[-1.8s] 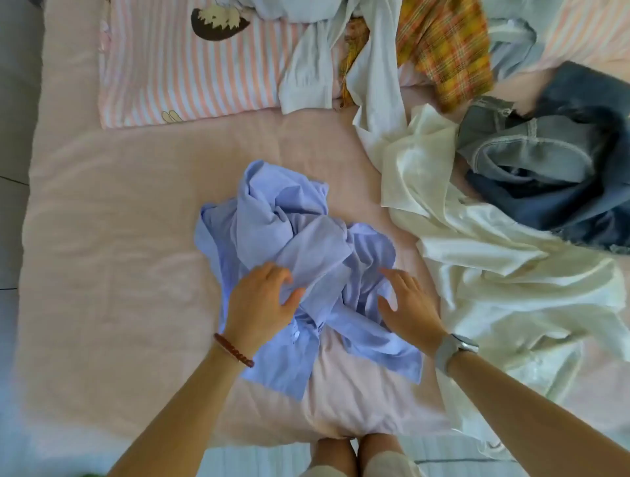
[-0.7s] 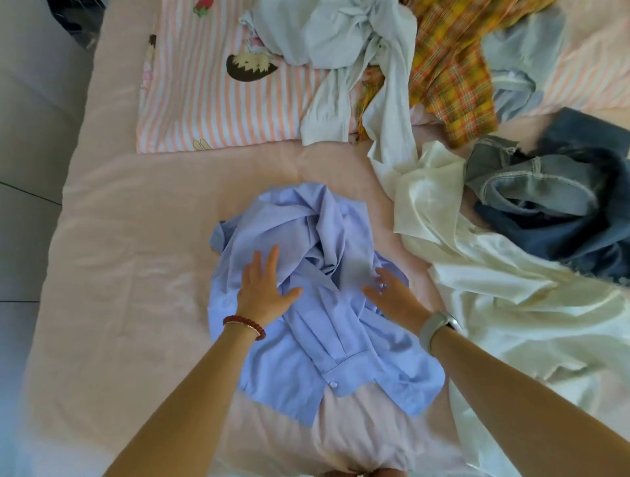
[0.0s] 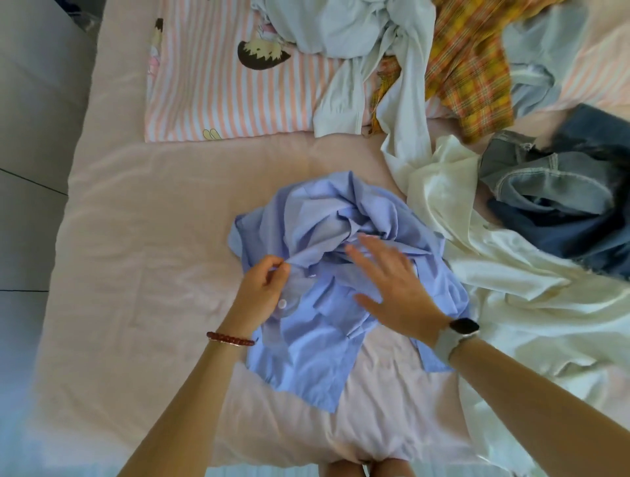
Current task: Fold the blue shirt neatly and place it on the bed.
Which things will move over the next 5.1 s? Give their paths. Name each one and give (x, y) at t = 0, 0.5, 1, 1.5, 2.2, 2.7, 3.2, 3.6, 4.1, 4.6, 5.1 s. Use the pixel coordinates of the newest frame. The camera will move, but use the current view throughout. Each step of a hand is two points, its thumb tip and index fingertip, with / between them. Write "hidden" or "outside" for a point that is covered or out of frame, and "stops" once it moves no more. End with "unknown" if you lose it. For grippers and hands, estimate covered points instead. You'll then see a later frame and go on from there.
light blue button-up shirt: (330, 280) (327, 287) (403, 327) hidden hidden hidden hidden (320, 325) (310, 300) (306, 302) (299, 309)
left hand: (286, 261)/(288, 272) (297, 259)/(290, 242) (316, 234)/(304, 258) unknown
right hand: (355, 287)/(350, 242) (337, 225)/(336, 228) (590, 152)/(576, 139) unknown

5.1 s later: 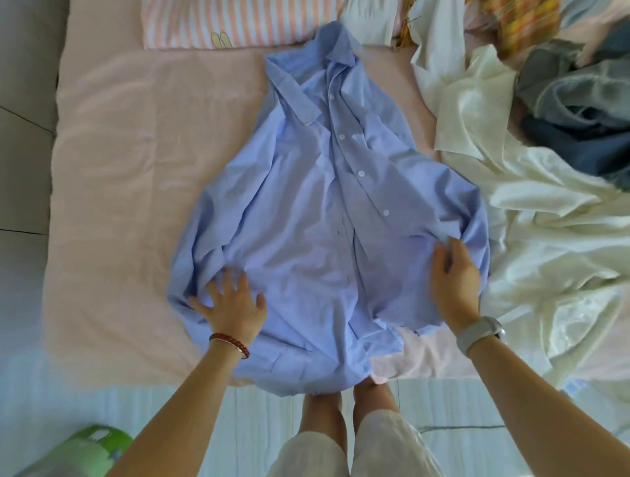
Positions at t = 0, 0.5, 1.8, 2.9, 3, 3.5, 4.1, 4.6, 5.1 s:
light blue button-up shirt: (330, 221) (325, 223) (355, 237) (338, 234) (336, 235) (337, 231) (326, 231) (333, 186) (319, 150)
left hand: (257, 294)/(243, 279) (336, 294)/(333, 300) (356, 346)/(351, 346) (291, 308)/(306, 283) (300, 302)/(306, 300) (362, 259)/(361, 261) (287, 156)/(289, 136) (305, 106)/(310, 101) (282, 32)/(283, 37)
right hand: (439, 244)/(432, 251) (397, 309)/(396, 300) (531, 325)/(529, 299) (315, 347)/(316, 325) (318, 352)/(320, 355) (384, 353)/(384, 368) (353, 212)/(350, 196) (362, 77)/(366, 54) (309, 31)/(310, 31)

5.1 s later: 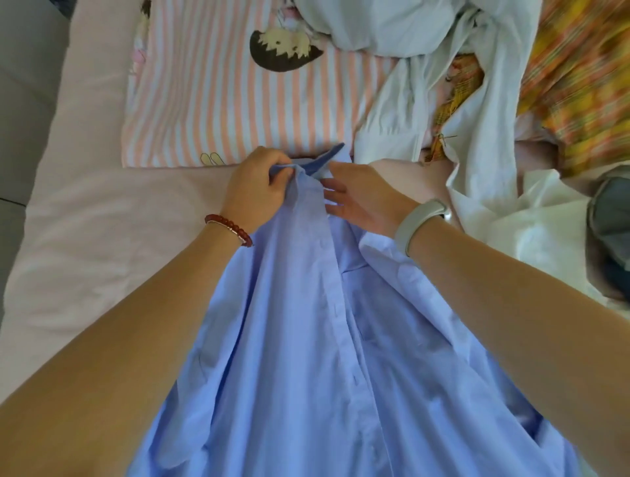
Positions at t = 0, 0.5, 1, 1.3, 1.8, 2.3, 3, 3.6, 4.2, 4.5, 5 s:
light blue button-up shirt: (330, 349) (332, 353) (340, 349) (344, 346) (346, 359) (353, 400) (361, 431) (531, 468) (530, 402) (583, 427) outside
left hand: (283, 167)/(285, 169) (304, 196)/(298, 188) (282, 189)/(280, 184) (301, 187)/(299, 171) (328, 271)/(317, 238) (352, 475)/(351, 424) (452, 468)/(452, 411) (626, 328)/outside (605, 257)/(584, 245) outside/(619, 191) (329, 312)/(375, 350)
right hand: (318, 168)/(319, 171) (356, 295)/(349, 295) (398, 277)/(395, 261) (416, 251)/(413, 238) (346, 375)/(342, 340) outside outside/(575, 452) outside outside outside outside

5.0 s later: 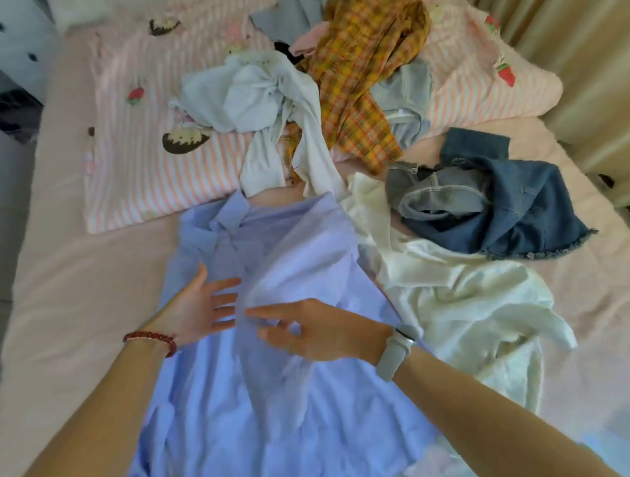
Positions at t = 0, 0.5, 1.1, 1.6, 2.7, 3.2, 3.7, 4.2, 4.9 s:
light blue button-up shirt: (276, 344) (267, 349) (287, 317) (282, 328) (269, 353) (247, 366) (255, 366) (291, 348) (285, 339)
left hand: (208, 263)/(243, 281) (256, 306)/(251, 305) (287, 225)/(285, 236) (268, 290)/(260, 295) (193, 415)/(189, 408) (84, 476)/outside (110, 386)/(98, 392) (197, 323)/(197, 300) (181, 291)/(181, 276)
right hand: (262, 327)/(247, 307) (364, 296)/(359, 292) (368, 251)/(364, 257) (343, 306)/(348, 315) (281, 418)/(288, 411) outside (225, 378)/(224, 389) (355, 345)/(363, 327) (361, 301)/(357, 284)

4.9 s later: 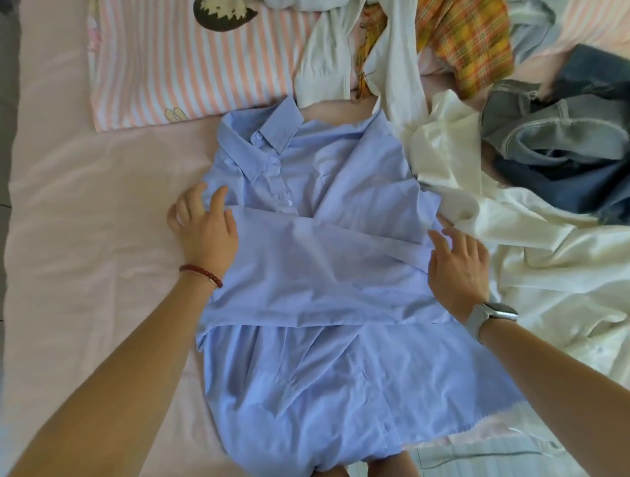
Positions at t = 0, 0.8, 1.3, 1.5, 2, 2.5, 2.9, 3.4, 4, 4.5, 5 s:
light blue button-up shirt: (335, 285) (323, 262) (315, 257) (318, 257) (344, 316) (350, 331) (357, 330) (353, 330) (350, 328) (320, 281) (331, 305)
left hand: (222, 214)/(220, 197) (243, 171)/(234, 146) (242, 144)/(232, 152) (247, 132)/(235, 148) (272, 294)/(272, 288) (294, 352)/(297, 343) (220, 309)/(204, 296) (222, 277)/(207, 282) (216, 282)/(195, 286) (175, 296)/(179, 286) (242, 400)/(232, 393)
right hand: (442, 254)/(436, 234) (362, 166)/(354, 157) (302, 123)/(319, 128) (310, 116)/(321, 122) (390, 247)/(384, 245) (419, 308)/(403, 296) (446, 241)/(447, 230) (412, 211)/(405, 193) (390, 206)/(400, 207) (431, 206)/(418, 200) (459, 322)/(447, 309)

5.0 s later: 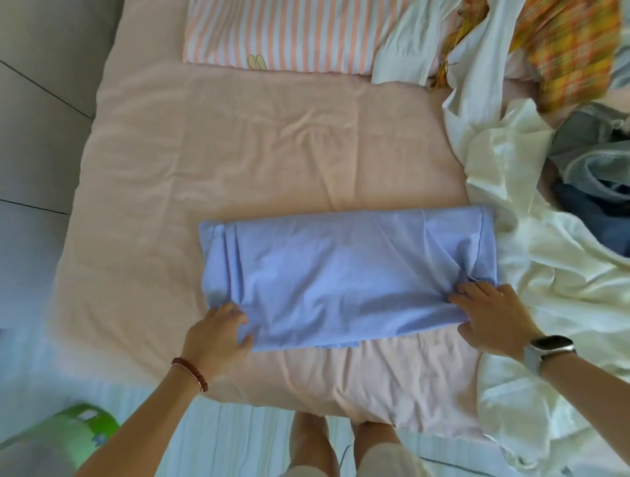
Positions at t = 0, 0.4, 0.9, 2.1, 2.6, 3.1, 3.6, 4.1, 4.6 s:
light blue button-up shirt: (349, 275) (358, 276) (350, 273) (341, 268) (366, 268) (364, 263) (336, 269) (339, 273) (273, 279)
left hand: (252, 329)/(244, 323) (222, 226)/(215, 224) (188, 235)/(171, 227) (430, 255)/(431, 231) (496, 215)/(488, 217) (449, 243)/(455, 218) (413, 286)/(399, 245) (389, 272)/(385, 244) (206, 260)/(229, 264)
right hand: (467, 322)/(459, 309) (401, 242)/(401, 222) (442, 226)/(447, 205) (498, 266)/(498, 262) (493, 306)/(494, 310) (517, 268)/(508, 254) (464, 257)/(485, 256) (459, 261)/(466, 250) (252, 273)/(262, 228)

